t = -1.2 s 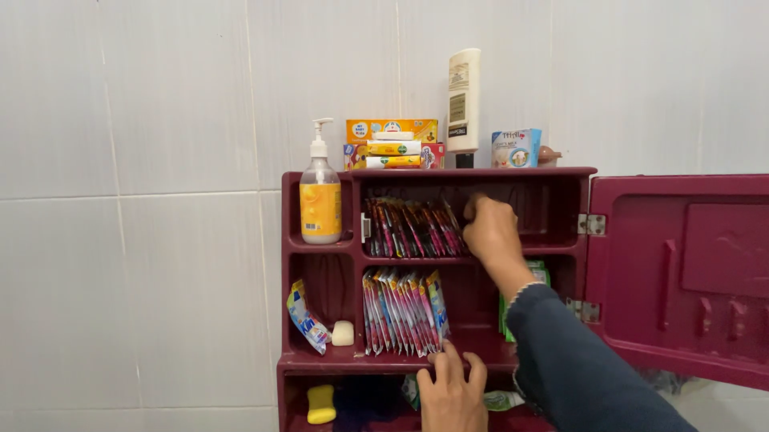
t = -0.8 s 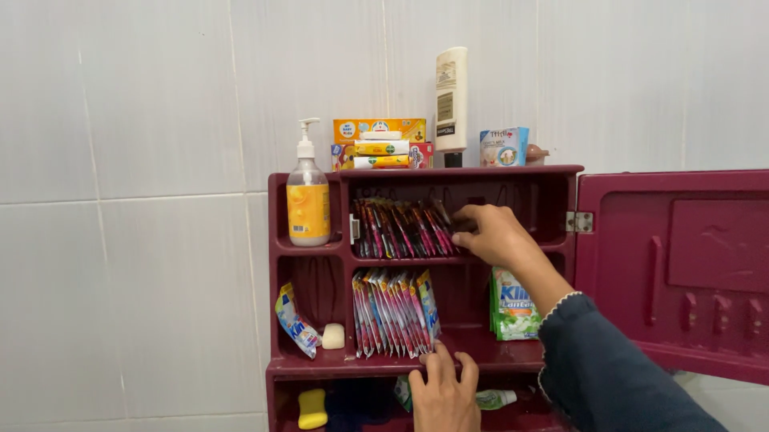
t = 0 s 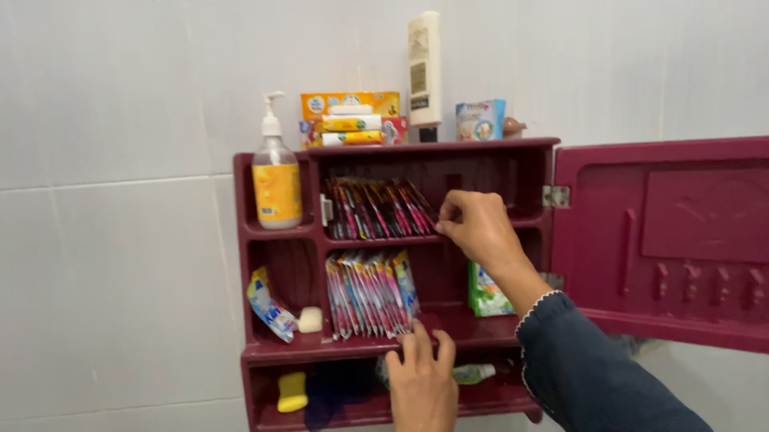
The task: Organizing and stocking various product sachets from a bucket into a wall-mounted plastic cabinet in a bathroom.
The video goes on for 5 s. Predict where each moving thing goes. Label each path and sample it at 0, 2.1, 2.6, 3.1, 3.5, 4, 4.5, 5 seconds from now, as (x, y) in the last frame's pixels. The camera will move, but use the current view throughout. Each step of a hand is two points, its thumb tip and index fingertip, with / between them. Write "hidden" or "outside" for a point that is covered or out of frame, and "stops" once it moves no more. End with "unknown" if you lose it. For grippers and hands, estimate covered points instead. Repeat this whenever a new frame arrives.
pink Molto sachet: hidden outside outside (514, 304) (444, 212) (423, 208) (414, 217) (428, 219)
right hand: (440, 227)/(446, 222) outside outside (544, 321)/(545, 308) (469, 221)/(470, 214) (447, 213)/(441, 208) (417, 212)/(421, 203) (447, 232)/(442, 232)

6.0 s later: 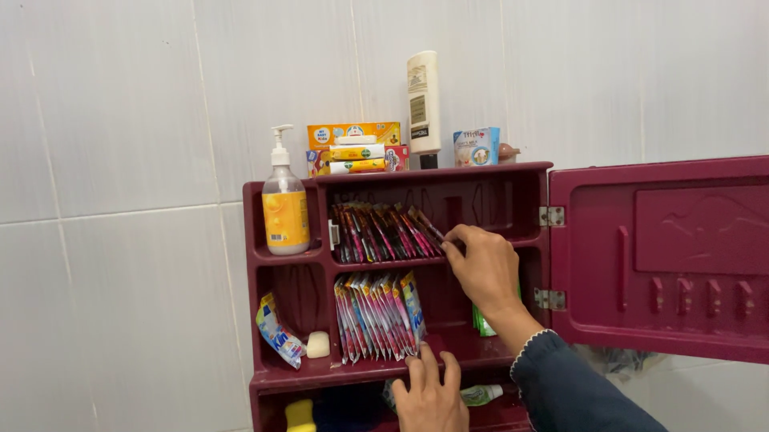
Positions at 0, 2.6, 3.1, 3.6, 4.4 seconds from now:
pink Molto sachet: outside outside outside outside (497, 359)
right hand: (445, 243)/(448, 241) outside outside outside (516, 361)/(514, 351)

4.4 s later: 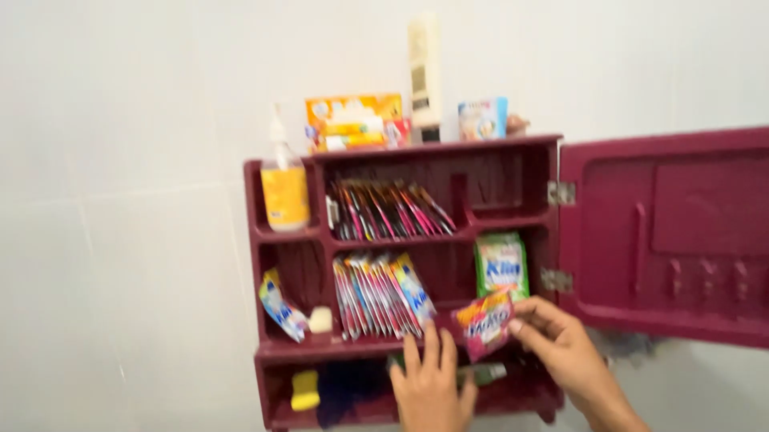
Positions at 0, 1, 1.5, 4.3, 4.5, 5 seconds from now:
pink Molto sachet: (487, 324) (479, 277) (427, 212) hidden hidden hidden
left hand: (474, 376)/(445, 330) (481, 363)/(445, 325) (479, 357)/(444, 324) outside outside outside
right hand: (512, 328)/(510, 319) (491, 286)/(495, 295) (442, 209)/(454, 217) outside outside outside

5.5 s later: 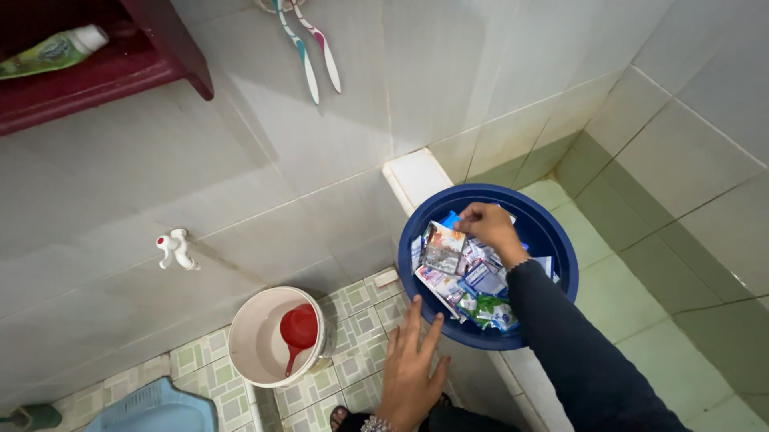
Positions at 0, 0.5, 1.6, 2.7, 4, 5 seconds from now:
blue Proclin sachet: (453, 222) (522, 229) outside outside hidden hidden
left hand: (448, 356)/(442, 314) (450, 330)/(437, 304) outside (32, 33)/outside (451, 350)/(448, 314) (459, 353)/(452, 313)
right hand: (452, 226)/(461, 221) (539, 213)/(547, 207) outside outside (520, 246)/(519, 244) (509, 292)/(494, 282)

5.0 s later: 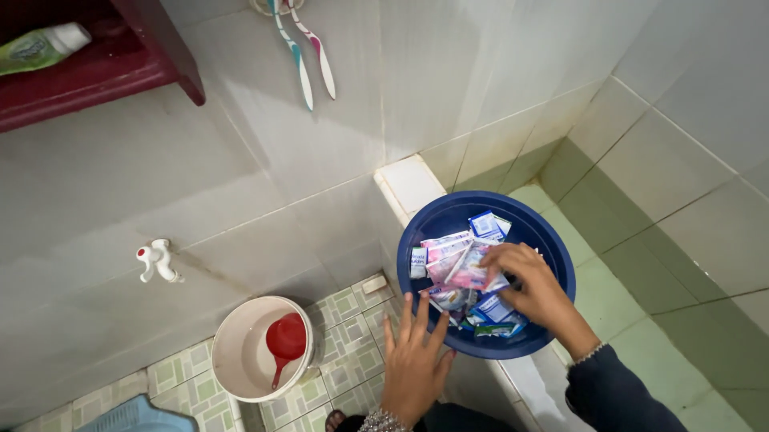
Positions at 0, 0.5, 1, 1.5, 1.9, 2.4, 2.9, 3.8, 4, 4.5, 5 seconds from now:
pink So Klin sachet: (472, 266) (492, 288) (475, 282) (459, 290) (437, 260) (223, 181) outside outside outside outside outside
left hand: (455, 352)/(448, 311) (453, 348)/(446, 312) (467, 306)/(446, 267) (447, 304)/(448, 288) (423, 278)/(429, 263) (185, 245)/(186, 211) outside outside outside outside outside
right hand: (504, 289)/(489, 280) (530, 315)/(511, 302) (498, 273)/(504, 253) (515, 274)/(521, 248) (471, 263)/(461, 256) (232, 258)/(246, 222) outside outside outside outside outside

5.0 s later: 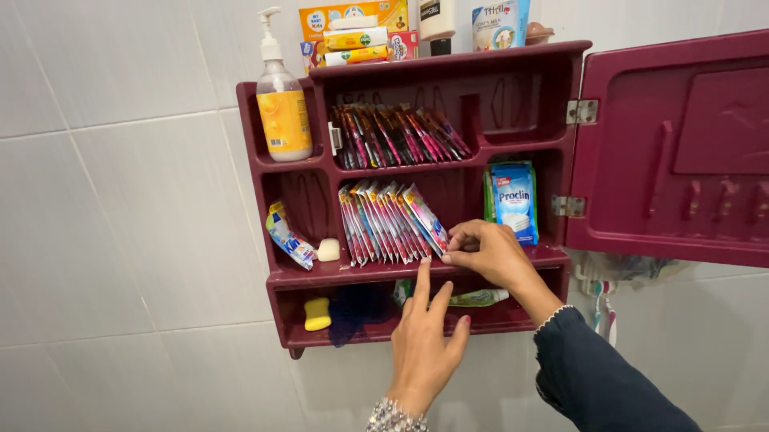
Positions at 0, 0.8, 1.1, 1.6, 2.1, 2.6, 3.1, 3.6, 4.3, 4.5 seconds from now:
pink So Klin sachet: outside outside outside outside outside outside outside outside (510, 302) (470, 240)
left hand: (465, 319)/(450, 285) outside outside outside outside outside outside outside (527, 341)/(497, 295) (503, 321)/(470, 273)
right hand: (444, 258)/(451, 254) outside outside outside outside outside outside outside (517, 354)/(519, 317) (474, 285)/(484, 260)

